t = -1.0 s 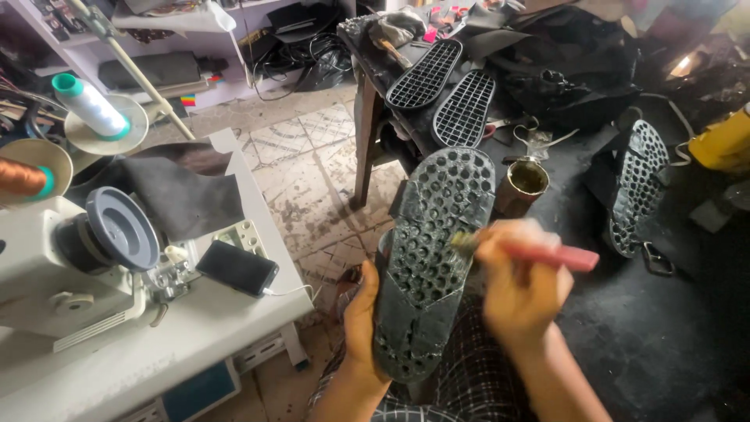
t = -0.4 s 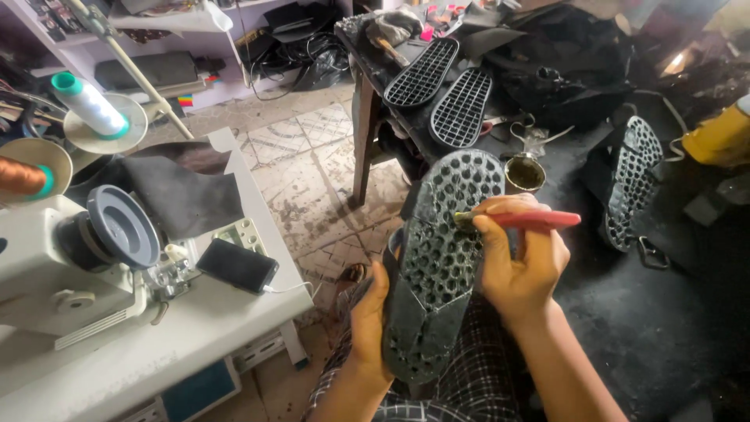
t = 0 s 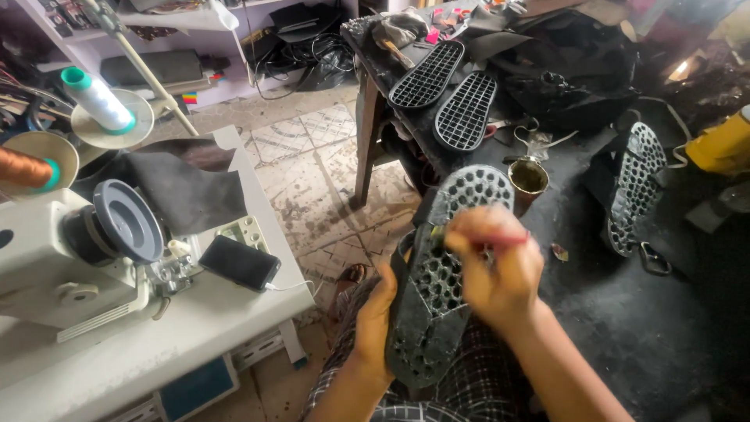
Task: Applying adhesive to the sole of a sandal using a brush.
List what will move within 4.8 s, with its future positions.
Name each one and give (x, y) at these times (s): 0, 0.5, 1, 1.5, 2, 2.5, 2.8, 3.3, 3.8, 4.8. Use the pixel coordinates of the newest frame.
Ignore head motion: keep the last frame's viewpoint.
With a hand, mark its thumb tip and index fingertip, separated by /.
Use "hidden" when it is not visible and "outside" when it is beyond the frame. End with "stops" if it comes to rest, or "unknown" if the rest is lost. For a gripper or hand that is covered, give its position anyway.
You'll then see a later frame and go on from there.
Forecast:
black sandal with perforated sole: (443, 275) (446, 281) (440, 272) (446, 275) (436, 274) (426, 270) (422, 285) (421, 288) (419, 292) (424, 296)
red-handled glue brush: (483, 237) (485, 224) (518, 201) (571, 197) (640, 158) (583, 138) (543, 161) (537, 160) (547, 158) (591, 164)
left hand: (384, 264)/(429, 247) (392, 268)/(428, 250) (385, 263)/(426, 244) (386, 265)/(428, 244) (376, 264)/(419, 248) (346, 256)/(416, 242) (352, 258)/(415, 249) (357, 256)/(409, 254) (354, 262)/(407, 254) (359, 261)/(424, 250)
right hand: (449, 241)/(459, 244) (452, 223)/(464, 220) (487, 197)/(497, 192) (523, 190)/(536, 183) (596, 144)/(617, 138) (576, 134)/(587, 131) (528, 170)/(545, 161) (529, 166)/(537, 161) (533, 162)/(549, 156) (603, 153)/(607, 165)

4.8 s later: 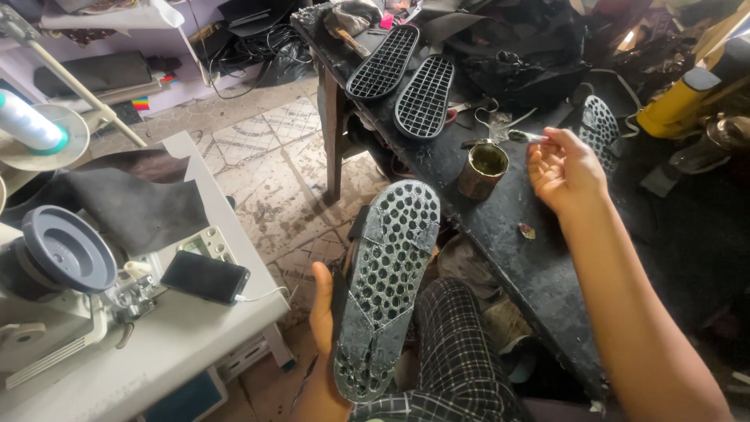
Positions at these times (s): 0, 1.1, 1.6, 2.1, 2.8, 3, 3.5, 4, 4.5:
black sandal with perforated sole: (386, 290) (387, 289) (392, 294) (407, 300) (393, 287) (382, 285) (378, 274) (391, 275) (392, 269)
red-handled glue brush: (541, 140) (439, 235) (457, 223) (487, 166) (504, 175) (512, 198) (437, 286) (466, 214) (444, 239)
left hand: (317, 262)/(381, 244) (336, 261)/(374, 247) (346, 266)/(378, 248) (362, 273)/(393, 251) (338, 263)/(375, 239) (328, 260)/(362, 237) (329, 249)/(366, 241) (342, 246)/(375, 225) (350, 234)/(382, 230)
right hand: (551, 128)/(556, 140) (428, 231)/(440, 229) (444, 210)/(455, 208) (474, 161)/(488, 159) (496, 169)/(509, 158) (505, 195)/(519, 185) (431, 288)/(437, 273) (461, 213)/(460, 210) (441, 239)/(445, 228)

